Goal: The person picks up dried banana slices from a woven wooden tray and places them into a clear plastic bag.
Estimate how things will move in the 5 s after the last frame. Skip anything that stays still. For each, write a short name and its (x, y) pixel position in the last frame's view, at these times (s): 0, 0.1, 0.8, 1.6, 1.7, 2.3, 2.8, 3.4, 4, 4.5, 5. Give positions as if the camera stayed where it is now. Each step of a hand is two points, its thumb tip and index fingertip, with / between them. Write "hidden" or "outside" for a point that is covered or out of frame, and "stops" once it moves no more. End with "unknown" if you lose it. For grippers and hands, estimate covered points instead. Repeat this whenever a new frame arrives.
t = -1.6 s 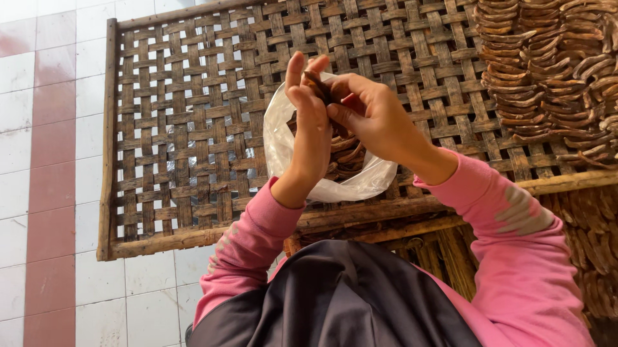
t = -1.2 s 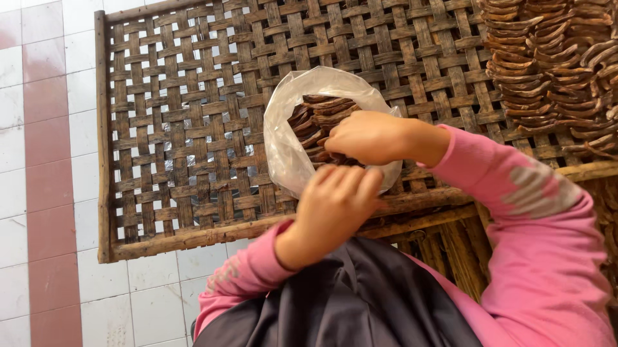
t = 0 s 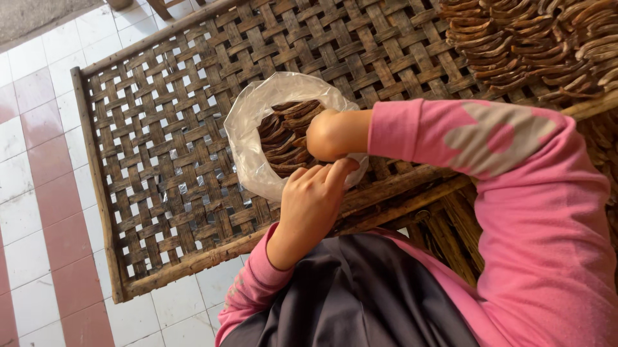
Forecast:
bunch of dried banana slices: (502, 85) (502, 85) (502, 85) (303, 129) (304, 141) hidden hidden hidden hidden hidden hidden
bunch of dried banana slices: hidden hidden hidden hidden hidden (490, 69) (490, 69) (490, 69) (481, 65) (337, 110) hidden
left hand: (344, 179)/(352, 163) (354, 190)/(355, 163) (361, 197)/(362, 165) (360, 178)/(369, 144) (353, 178)/(365, 148) (350, 202)/(349, 171) (312, 199)/(315, 187) (297, 205)/(307, 183) (295, 212)/(304, 188) (291, 203)/(298, 190) (284, 204)/(286, 200)
right hand: (343, 154)/(341, 149) (333, 130)/(325, 137) (514, 95)/(500, 74) (306, 135)/(294, 127) (313, 137)/(304, 132) (340, 140)/(340, 138) (337, 145)/(339, 143) (504, 58)/(491, 32) (495, 70)/(481, 56) (351, 103)/(341, 96) (318, 171)/(318, 169)

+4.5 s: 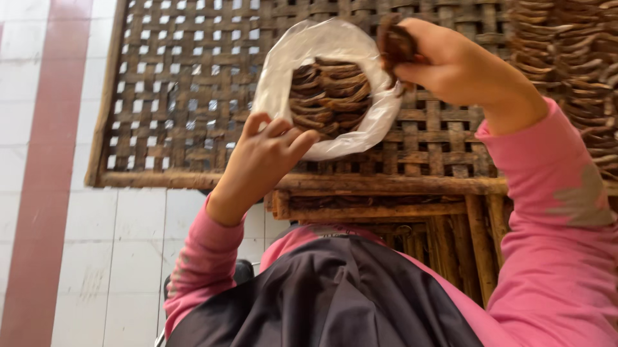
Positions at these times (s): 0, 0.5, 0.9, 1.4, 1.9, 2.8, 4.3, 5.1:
bunch of dried banana slices: hidden hidden (529, 70) (529, 70) (529, 70) (529, 70) (519, 63) (515, 61)
left hand: (297, 148)/(310, 137) (291, 146)/(294, 142) (295, 142)/(300, 139) (288, 149)/(285, 150) (294, 158)/(303, 122) (458, 132)/(463, 126) (452, 104)/(455, 102) (455, 106)/(463, 105)
right hand: (396, 75)/(389, 63) (331, 138)/(331, 136) (320, 139)/(313, 141) (306, 151)/(305, 145) (327, 105)/(318, 103) (457, 134)/(461, 125) (497, 87)/(528, 45) (504, 74)/(524, 60)

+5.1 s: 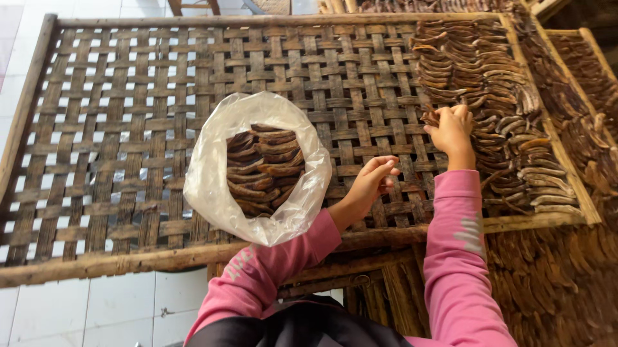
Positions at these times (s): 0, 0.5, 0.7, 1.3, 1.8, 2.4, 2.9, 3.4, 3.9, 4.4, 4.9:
bunch of dried banana slices: (432, 119) (375, 138) (364, 157) (361, 212) (218, 84) (173, 67) (199, 77) (183, 85) (175, 90) (179, 87) (204, 59)
left hand: (389, 162)/(395, 160) (372, 149)/(365, 140) (365, 146)/(366, 142) (365, 211)/(375, 184) (240, 89)/(243, 59) (212, 97)/(185, 53) (191, 90)/(199, 65) (205, 105)/(188, 69) (184, 106)/(180, 70) (193, 97)/(184, 61) (234, 78)/(227, 22)
right hand: (426, 129)/(438, 117) (381, 143)/(374, 136) (372, 150)/(365, 135) (380, 171)/(358, 134) (268, 83)/(265, 64) (262, 114)/(261, 109) (262, 126)/(264, 126) (235, 134)/(228, 124) (241, 129)/(229, 122) (235, 132)/(227, 127) (266, 82)/(251, 69)

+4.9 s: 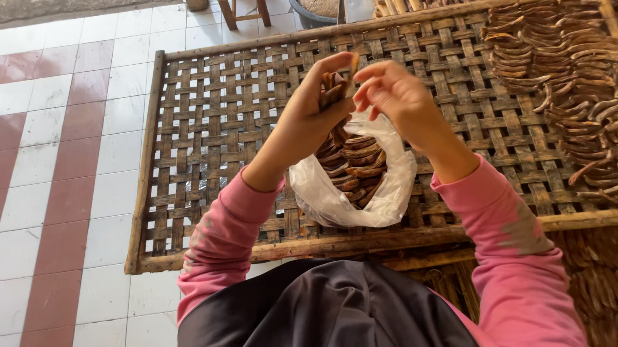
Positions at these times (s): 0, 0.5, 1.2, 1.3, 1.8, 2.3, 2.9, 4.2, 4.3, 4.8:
bunch of dried banana slices: (335, 93) (318, 96) (327, 91) (334, 91) (336, 97) (303, 90) (335, 98) hidden hidden hidden
dried banana slice: hidden hidden hidden hidden (350, 91) (333, 124) hidden hidden hidden hidden
left hand: (350, 102)/(347, 57) (333, 89)/(329, 51) (343, 94)/(331, 48) (351, 93)/(343, 53) (358, 101)/(346, 60) (320, 83)/(314, 56) (353, 100)/(348, 70) (344, 178)/(335, 160) (339, 188)/(325, 170) (350, 147)/(354, 102)
right hand: (369, 99)/(355, 89) (375, 99)/(382, 92) (328, 143)/(318, 135) (325, 146)/(315, 139) (366, 108)/(365, 89) (354, 113)/(355, 108) (333, 149)/(333, 145) (330, 156)/(326, 154) (334, 149)/(325, 151) (330, 153)/(323, 148)

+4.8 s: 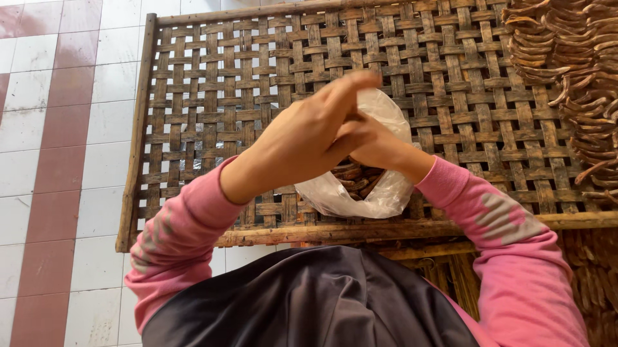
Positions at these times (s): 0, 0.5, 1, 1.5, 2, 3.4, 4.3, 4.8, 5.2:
bunch of dried banana slices: hidden (353, 83) (318, 88) (328, 90) hidden hidden hidden hidden hidden
bunch of dried banana slices: hidden hidden hidden hidden hidden (526, 53) (518, 67) (526, 73) (468, 43)
left hand: (358, 137)/(367, 88) (354, 89)/(360, 40) (319, 75)/(309, 28) (330, 79)/(325, 36) (348, 198)/(365, 129) (419, 268)/(424, 252) (443, 244)/(446, 231) (428, 214)/(434, 191) (434, 94)/(408, 56)
right hand: (333, 140)/(325, 134) (371, 103)/(377, 81) (344, 145)/(334, 145) (336, 142)/(344, 135) (352, 140)/(349, 124) (517, 77)/(530, 45) (516, 84)/(526, 63) (525, 76)/(532, 66) (470, 59)/(467, 43)

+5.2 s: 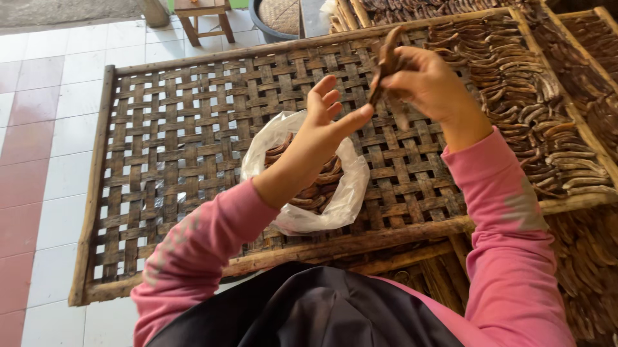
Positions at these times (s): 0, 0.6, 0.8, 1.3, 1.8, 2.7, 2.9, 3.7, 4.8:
bunch of dried banana slices: (387, 69) (284, 107) (258, 113) (255, 121) (260, 125) (273, 133) (253, 132) (287, 135) (275, 226)
dried banana slice: hidden (305, 98) (326, 101) hidden hidden hidden hidden hidden hidden
left hand: (359, 111)/(338, 82) (297, 114)/(300, 105) (271, 120)/(273, 111) (262, 134)/(265, 121) (267, 139)/(268, 124) (293, 152)/(294, 135) (270, 140)/(271, 125) (304, 154)/(299, 143) (256, 227)/(265, 215)
right hand: (391, 82)/(387, 70) (310, 109)/(320, 75) (322, 113)/(323, 102) (290, 189)/(290, 186) (293, 191)/(280, 180) (299, 137)/(303, 116) (305, 146)/(295, 132) (294, 199)/(298, 192) (289, 207)/(286, 201)

